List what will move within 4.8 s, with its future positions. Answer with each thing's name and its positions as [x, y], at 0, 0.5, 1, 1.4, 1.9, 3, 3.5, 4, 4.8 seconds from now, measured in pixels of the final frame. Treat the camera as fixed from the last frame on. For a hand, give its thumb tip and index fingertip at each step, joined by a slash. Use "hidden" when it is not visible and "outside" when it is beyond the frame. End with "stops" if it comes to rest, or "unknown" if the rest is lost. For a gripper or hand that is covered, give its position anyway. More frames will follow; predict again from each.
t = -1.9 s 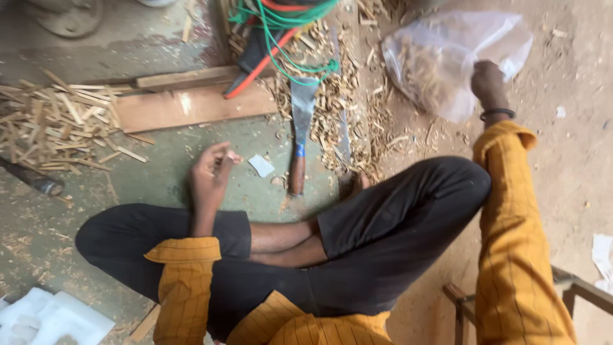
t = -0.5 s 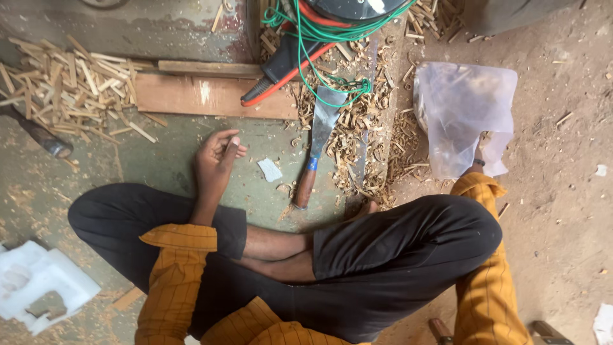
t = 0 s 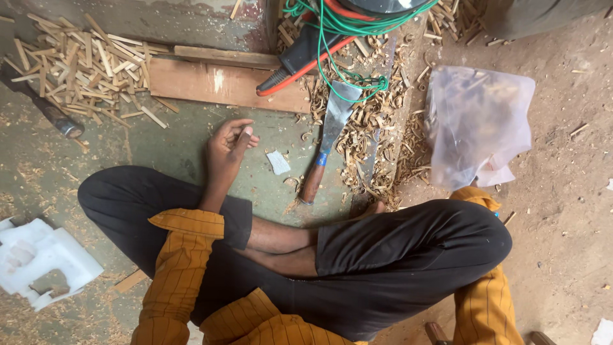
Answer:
black and red power tool with green cord: [345, 17] [345, 17] [345, 17] [345, 17] [344, 0] outside outside stops
left hand: [248, 130]/[251, 122] [254, 131]/[257, 123] [270, 115]/[272, 106] [295, 122]/[298, 110] [289, 137]/[290, 124] [298, 153]/[300, 141] [302, 145]/[304, 134] [299, 150]/[302, 140] [302, 137]/[304, 128]
right hand: [466, 153]/[466, 145] [458, 119]/[463, 112] [507, 132]/[508, 123] [452, 48]/[424, 51] outside outside outside outside outside

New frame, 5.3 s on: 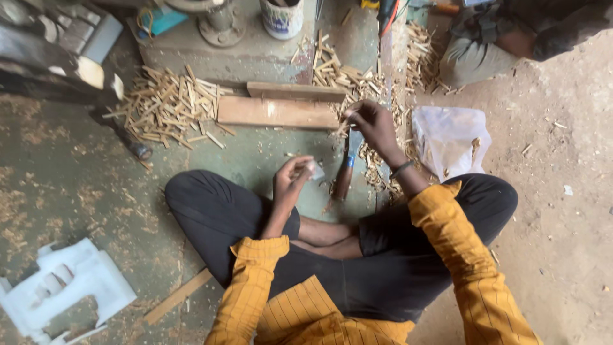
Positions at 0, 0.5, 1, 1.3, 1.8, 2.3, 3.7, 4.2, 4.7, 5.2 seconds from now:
metal scraper with wooden handle: [350, 161] [350, 161] [362, 150] [380, 155] [358, 157] [355, 157] [354, 159] [390, 141] [368, 158] [365, 161]
small thin wooden stick: [343, 124] [304, 145] [289, 107] [296, 108] [307, 112] [305, 114] [290, 108] [298, 111] [299, 110] [302, 115]
left hand: [312, 169]/[311, 159] [302, 153]/[300, 148] [294, 113]/[290, 109] [300, 123]/[298, 109] [309, 129]/[309, 115] [307, 124]/[309, 116] [294, 116]/[292, 111] [308, 132]/[300, 110] [304, 126]/[302, 111] [307, 134]/[305, 110]
right hand: [347, 115]/[348, 114] [340, 165]/[360, 161] [360, 166]/[360, 167] [370, 180]/[364, 172] [350, 183]/[348, 181] [347, 185]/[345, 183] [336, 184]/[336, 187] [385, 167]/[377, 181] [359, 182]/[356, 193] [361, 184]/[358, 196]

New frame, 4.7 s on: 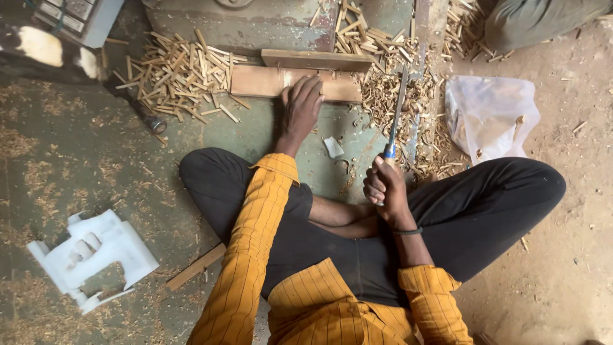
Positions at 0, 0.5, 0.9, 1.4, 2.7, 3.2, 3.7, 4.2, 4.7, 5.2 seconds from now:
metal scraper with wooden handle: [393, 134] [392, 140] [392, 145] [394, 138] [431, 112] [431, 116] [429, 121] [408, 125] [404, 130] [342, 146]
left hand: [325, 96]/[323, 79] [328, 105]/[327, 79] [332, 103]/[330, 77] [330, 99]/[330, 76] [336, 39]/[325, 53] [342, 22]/[328, 45] [393, 25]/[389, 27] [318, 107]/[315, 91] [321, 112]/[322, 92] [312, 106]/[313, 89]
right hand: [381, 160]/[378, 172] [383, 162]/[379, 175] [401, 156]/[381, 170] [397, 157]/[380, 167] [411, 141]/[415, 148] [409, 145]/[408, 152] [407, 149]/[408, 157] [390, 153]/[392, 161] [388, 157]/[391, 164] [344, 173]/[353, 149]

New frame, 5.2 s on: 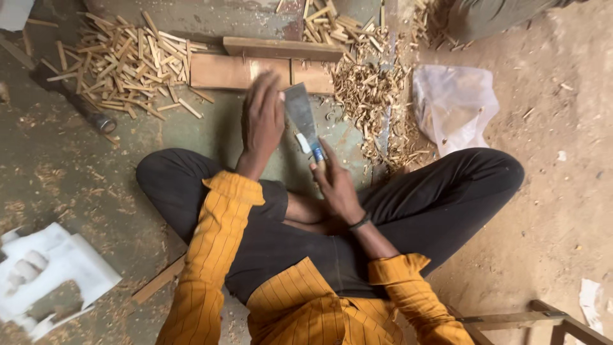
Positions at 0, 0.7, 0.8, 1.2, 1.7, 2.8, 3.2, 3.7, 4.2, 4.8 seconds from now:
metal scraper with wooden handle: [311, 139] [331, 125] [316, 140] [302, 142] [301, 142] [309, 126] [279, 115] [275, 105] [292, 115] [328, 136]
left hand: [278, 98]/[278, 80] [255, 89]/[288, 83] [267, 94]/[289, 84] [267, 93]/[268, 80] [252, 87]/[258, 74] [218, 63]/[244, 49] [230, 78]/[251, 72] [219, 78]/[239, 68] [230, 90]/[240, 74] [222, 115]/[246, 104]
right hand: [314, 167]/[323, 142] [323, 153]/[331, 150] [314, 163]/[323, 161] [305, 165]/[314, 158] [305, 167]/[313, 158] [309, 158]/[311, 160] [278, 149]/[283, 140] [272, 136]/[277, 128] [303, 148]/[310, 136] [312, 176]/[317, 170]

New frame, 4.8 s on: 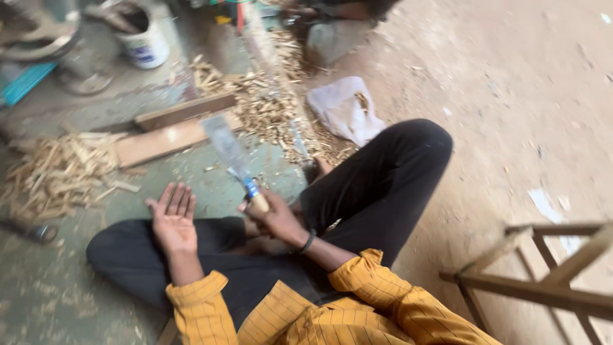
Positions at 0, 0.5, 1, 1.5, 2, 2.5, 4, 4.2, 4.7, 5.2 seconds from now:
metal scraper with wooden handle: [241, 172] [230, 177] [249, 185] [260, 148] [268, 131] [259, 146] [216, 177] [217, 178] [217, 179] [215, 173]
right hand: [243, 210]/[247, 205] [243, 213]/[243, 203] [250, 193]/[240, 192] [275, 157]/[272, 167] [281, 143]/[278, 150] [266, 163]/[263, 170] [219, 190]/[223, 172] [221, 191]/[224, 173] [221, 190]/[225, 175] [217, 183]/[220, 166]

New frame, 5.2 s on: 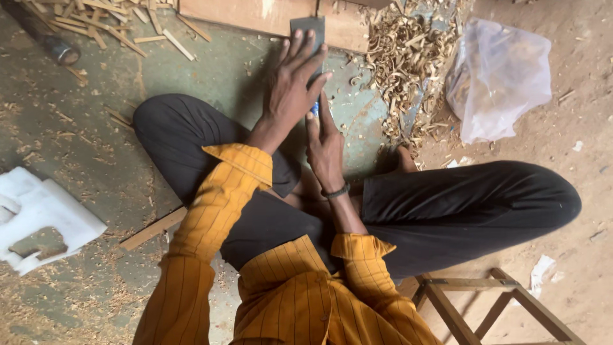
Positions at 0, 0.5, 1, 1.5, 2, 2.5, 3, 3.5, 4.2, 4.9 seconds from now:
metal scraper with wooden handle: [312, 88] [322, 71] [353, 124] [314, 106] [315, 84] [337, 102] [375, 128] [372, 127] [319, 103] [319, 71]
left hand: [329, 76]/[324, 45] [331, 59]/[335, 36] [305, 47]/[313, 27] [323, 88]/[320, 63] [324, 64]/[322, 44] [319, 66]/[327, 47] [325, 9]/[317, 3] [321, 8]/[317, 3] [327, 97]/[322, 69] [330, 60]/[327, 28]
right hand: [311, 113]/[326, 87] [322, 108]/[323, 88] [348, 154]/[363, 126] [314, 131]/[327, 101] [315, 111]/[327, 87] [346, 127]/[326, 125] [370, 156]/[351, 144] [368, 153]/[348, 145] [321, 131]/[333, 100] [320, 98]/[330, 73]

